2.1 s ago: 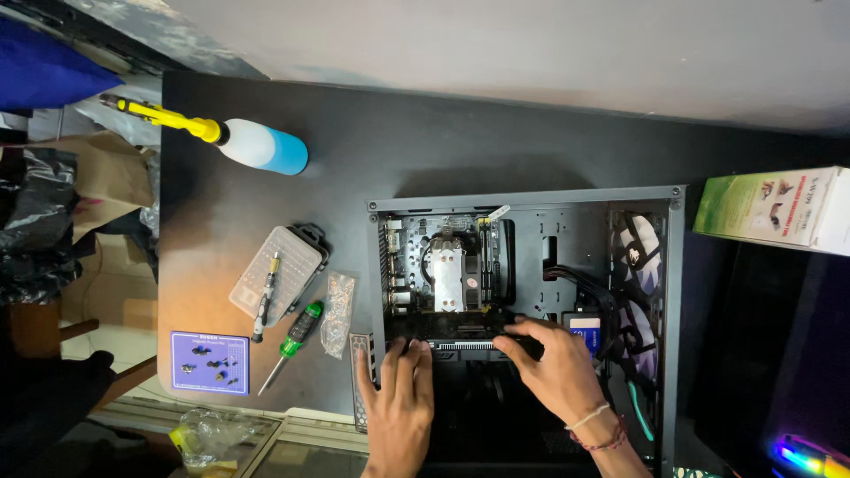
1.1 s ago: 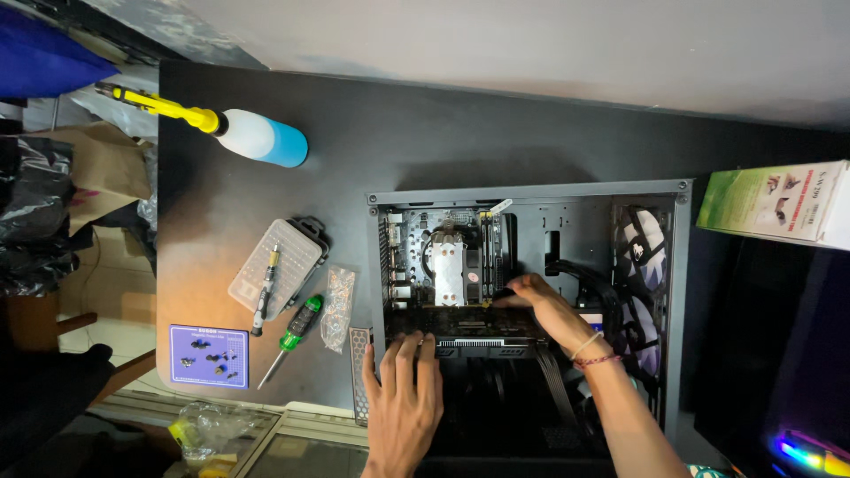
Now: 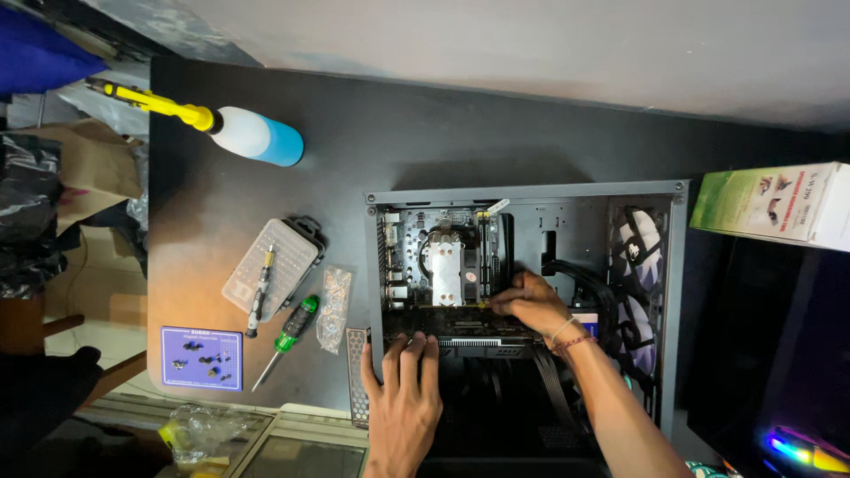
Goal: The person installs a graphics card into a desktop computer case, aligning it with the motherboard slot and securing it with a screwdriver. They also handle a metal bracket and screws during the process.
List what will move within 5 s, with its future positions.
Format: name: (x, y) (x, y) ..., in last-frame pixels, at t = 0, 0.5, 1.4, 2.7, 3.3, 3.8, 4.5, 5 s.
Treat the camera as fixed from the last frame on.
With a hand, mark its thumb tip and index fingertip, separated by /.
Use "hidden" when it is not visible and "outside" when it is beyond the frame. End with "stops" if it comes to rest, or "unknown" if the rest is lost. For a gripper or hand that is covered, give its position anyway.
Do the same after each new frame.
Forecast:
black ASUS graphics card: (458, 332) (452, 330) (435, 333) (452, 331) (455, 330) (453, 330) (460, 329) (462, 330)
perforated metal bracket: (356, 377) (356, 377) (357, 362) (361, 349) (363, 344) (362, 343) hidden hidden
left hand: (427, 364)/(432, 341) (436, 364)/(432, 342) (402, 345)/(381, 351) (404, 342)/(382, 357) (408, 341)/(376, 356) (406, 342)/(375, 355) (410, 348)/(372, 331) (415, 346)/(395, 331)
right hand: (493, 308)/(501, 303) (457, 349)/(485, 302) (422, 342)/(447, 335) (462, 333)/(473, 335) (464, 335)/(479, 338) (463, 336)/(477, 337) (493, 300)/(496, 298) (498, 302)/(493, 302)

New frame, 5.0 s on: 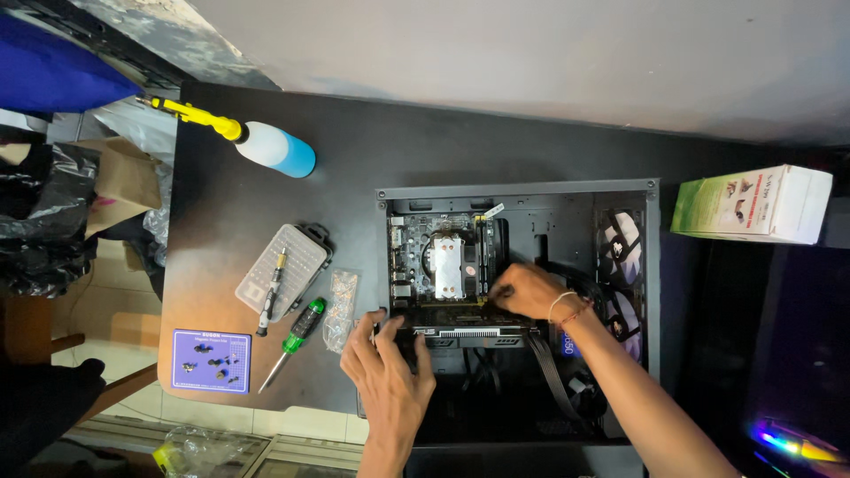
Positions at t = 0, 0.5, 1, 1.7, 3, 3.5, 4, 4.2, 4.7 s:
left hand: (416, 337)/(398, 322) (416, 336)/(399, 320) (435, 347)/(452, 326) (429, 355)/(449, 326) (415, 354)/(428, 330) (418, 352)/(429, 332) stops
right hand: (494, 304)/(490, 305) (492, 300)/(483, 302) (480, 318)/(489, 298) (482, 329)/(492, 297) (478, 346)/(474, 328) (478, 346)/(476, 328) (479, 346)/(480, 331) (478, 349)/(478, 331) (508, 347)/(505, 329)

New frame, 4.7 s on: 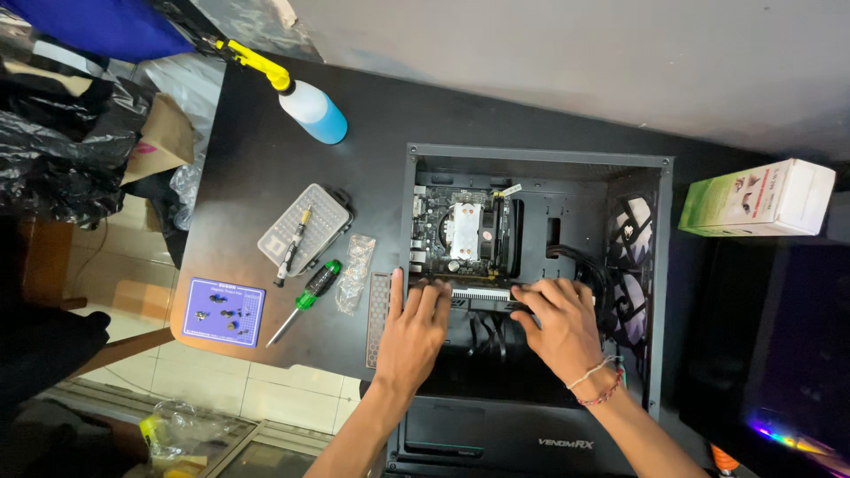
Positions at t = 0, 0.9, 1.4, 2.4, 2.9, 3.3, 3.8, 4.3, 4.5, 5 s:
perforated metal bracket: (377, 321) (377, 321) (377, 321) (377, 321) (377, 321) (381, 295) (381, 292) (381, 289) (379, 318) (379, 318)
flat black power cable: hidden hidden hidden hidden hidden (557, 341) (550, 333) (555, 334) (550, 308) (556, 330)
left hand: (434, 305)/(445, 289) (441, 307)/(451, 294) (432, 302)/(439, 291) (430, 306)/(441, 283) (442, 309)/(447, 286) (420, 312)/(372, 272) (425, 295)/(368, 269) (415, 293)/(368, 260) (477, 296)/(482, 287) (515, 307)/(519, 281)
right hand: (515, 314)/(514, 295) (517, 315)/(517, 297) (527, 312)/(525, 289) (501, 308)/(503, 295) (508, 313)/(508, 289) (549, 312)/(539, 292) (528, 281)/(517, 284) (538, 296)/(538, 310) (533, 309)/(544, 315) (535, 290)/(535, 319)

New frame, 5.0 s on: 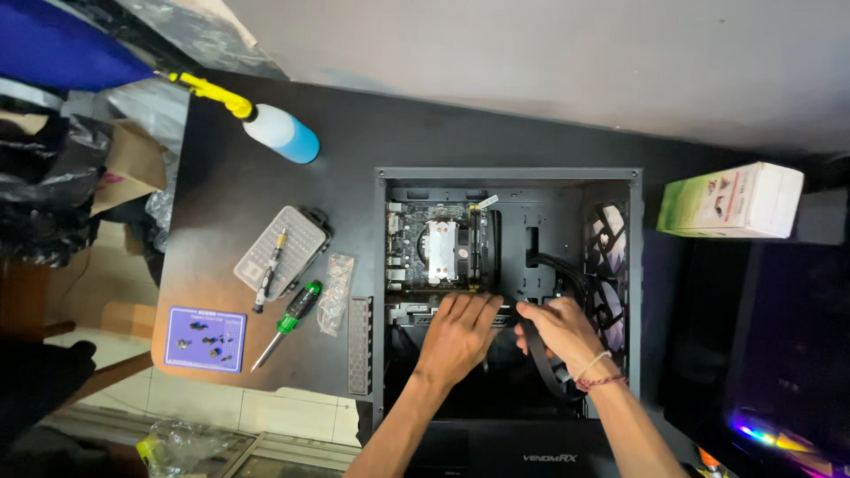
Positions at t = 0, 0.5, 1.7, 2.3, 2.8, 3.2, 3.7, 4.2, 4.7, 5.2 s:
black ASUS graphics card: (454, 305) (457, 305) (451, 305) (451, 302) (450, 304) (452, 302) (459, 304) (448, 323) (440, 321) (440, 321)
perforated metal bracket: (359, 345) (359, 345) (359, 345) (359, 345) (363, 316) (364, 317) (362, 320) (371, 360) (373, 356) (381, 356)
flat black power cable: (537, 351) (544, 361) (518, 311) (525, 330) (530, 347) (535, 361) stops
left hand: (497, 325)/(500, 300) (500, 327)/(500, 302) (498, 326)/(502, 301) (431, 334)/(447, 316) (386, 331)/(351, 302) (392, 332)/(349, 305) (403, 332)/(348, 305) (372, 339)/(379, 328) (374, 355)/(382, 340) (386, 367)/(376, 362)
right hand: (516, 308)/(517, 338) (514, 316)/(541, 344) (509, 317)/(520, 333) (466, 309)/(471, 300) (413, 318)/(417, 305) (405, 305)/(423, 312) (415, 307)/(419, 311) (407, 330)/(409, 332) (394, 307)/(388, 305) (385, 337)/(391, 311)

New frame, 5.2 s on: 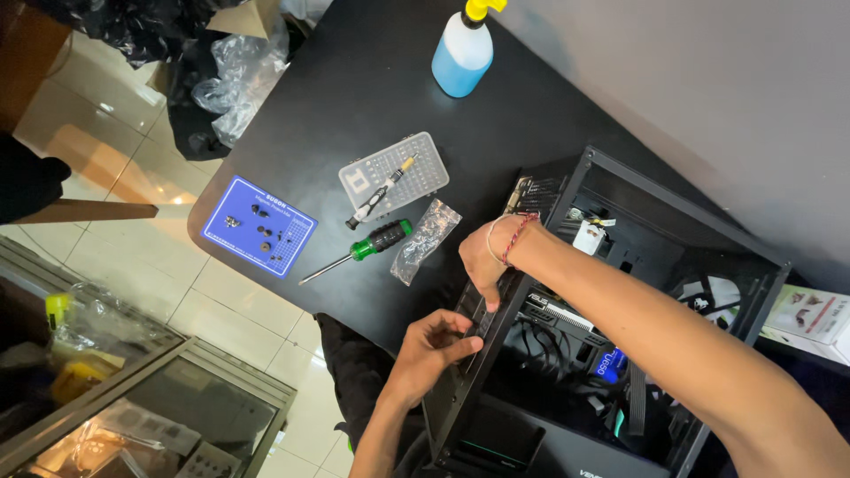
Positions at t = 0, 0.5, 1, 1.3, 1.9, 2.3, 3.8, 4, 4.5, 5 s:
perforated metal bracket: (475, 328) (469, 329) (470, 329) (473, 327) (483, 327) (483, 325) (472, 348) (466, 345) (489, 326) hidden
left hand: (481, 341)/(468, 332) (475, 342)/(462, 331) (474, 342)/(468, 324) (466, 340)/(476, 328) (495, 360)/(483, 343) (497, 378)/(472, 354) (487, 400)/(466, 377) (488, 402)/(455, 368) (519, 370)/(498, 322) (522, 358)/(513, 340)
right hand: (494, 312)/(494, 287) (489, 320)/(494, 288) (481, 320)/(483, 284) (473, 291)/(480, 303) (520, 325)/(500, 308) (519, 313)/(519, 297) (513, 339)/(509, 317) (493, 395)/(474, 365) (548, 327)/(546, 286) (567, 334)/(572, 315)

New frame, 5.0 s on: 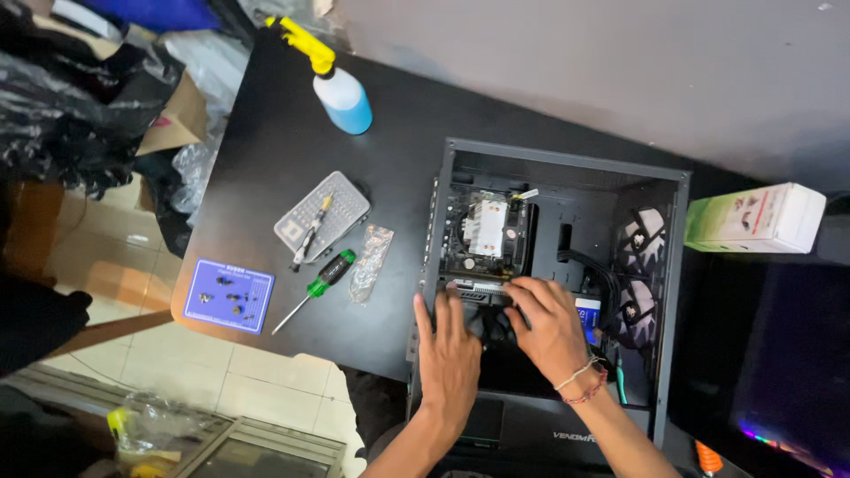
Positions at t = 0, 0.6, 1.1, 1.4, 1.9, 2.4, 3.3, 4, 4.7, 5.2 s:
black ASUS graphics card: (489, 288) (497, 286) (501, 287) (500, 286) (498, 285) (501, 282) (505, 274) (493, 290) stops
left hand: (474, 341)/(464, 327) (452, 323)/(469, 283) (446, 294)/(459, 289) (449, 297)/(461, 293) (448, 303)/(458, 296) (445, 302)/(461, 282) (471, 296)/(477, 263) stops
right hand: (509, 307)/(505, 288) (511, 310)/(510, 288) (531, 307)/(527, 299) (533, 298)/(535, 291) (531, 299)/(539, 301) (512, 318)/(517, 294) (530, 268)/(526, 268) (522, 288)/(525, 297) (527, 285)/(545, 299) (529, 279)/(547, 299)

